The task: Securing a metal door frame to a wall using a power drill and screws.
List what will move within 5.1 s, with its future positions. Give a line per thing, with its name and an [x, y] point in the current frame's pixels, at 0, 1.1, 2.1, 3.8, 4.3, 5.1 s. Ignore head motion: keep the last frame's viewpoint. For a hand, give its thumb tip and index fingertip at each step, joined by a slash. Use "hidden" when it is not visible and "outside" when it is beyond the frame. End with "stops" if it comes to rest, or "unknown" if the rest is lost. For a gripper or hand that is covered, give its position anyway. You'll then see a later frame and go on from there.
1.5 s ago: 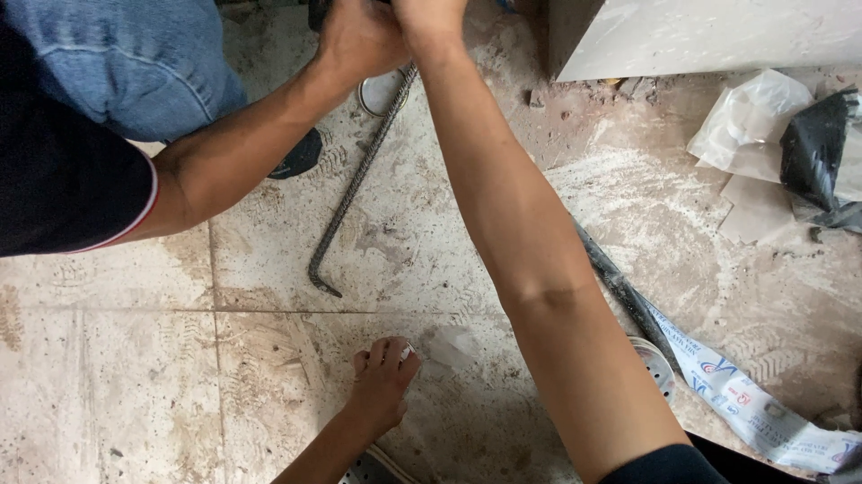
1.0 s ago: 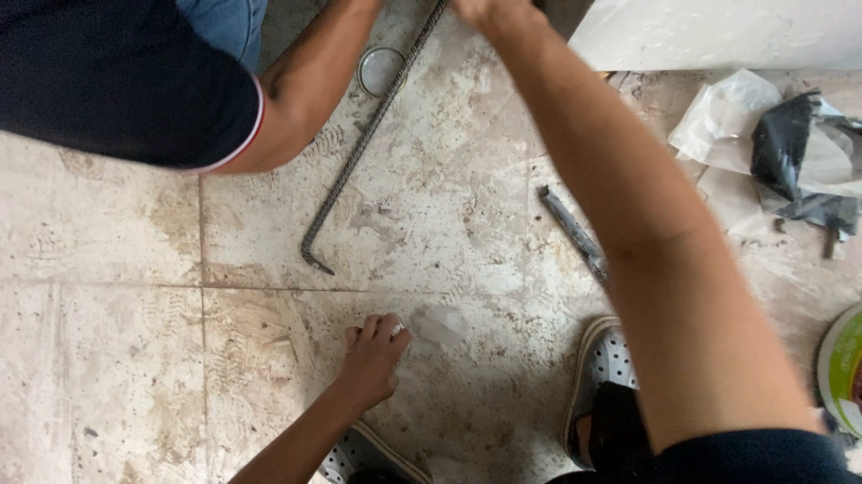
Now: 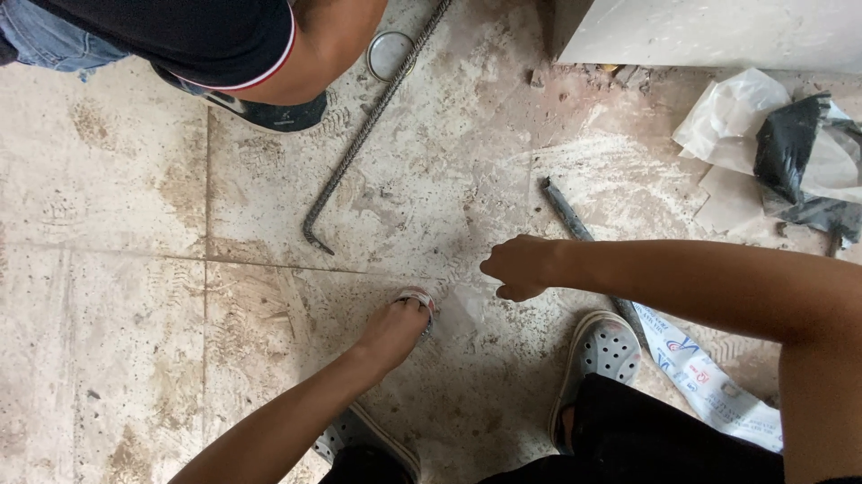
small bunch of screws: hidden [438, 309] [481, 236] hidden hidden hidden
left hand: [412, 318]/[415, 321] [436, 308]/[444, 309] [408, 321]/[408, 325] [407, 327]/[407, 317] [408, 320]/[411, 313] [434, 353]/[432, 295]
right hand: [500, 294]/[499, 274] [401, 262]/[388, 304] [459, 227]/[472, 236] unknown

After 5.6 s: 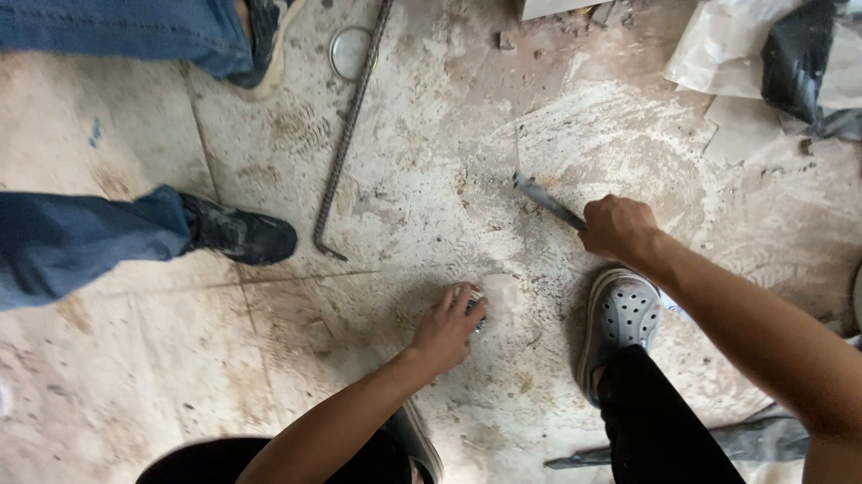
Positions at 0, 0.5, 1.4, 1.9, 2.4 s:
small round tin of screws: [471, 311] [469, 345] outside outside outside
left hand: [462, 343]/[483, 304] [451, 386]/[481, 335] unknown
right hand: [589, 242]/[601, 239] [674, 297]/[686, 272] unknown

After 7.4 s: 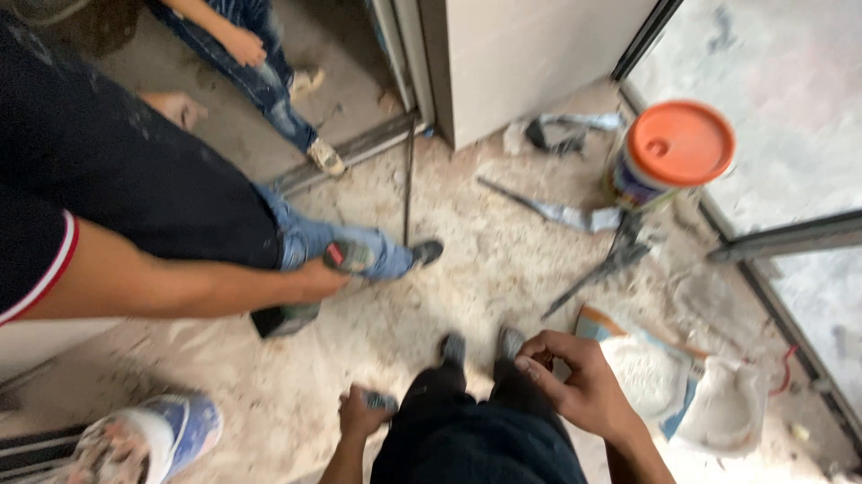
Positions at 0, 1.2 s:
small round tin of screws: [379, 402] [365, 416]
left hand: [395, 409]/[364, 391] [290, 207]/[307, 199]
right hand: [519, 360]/[521, 368] [492, 390]/[505, 408]

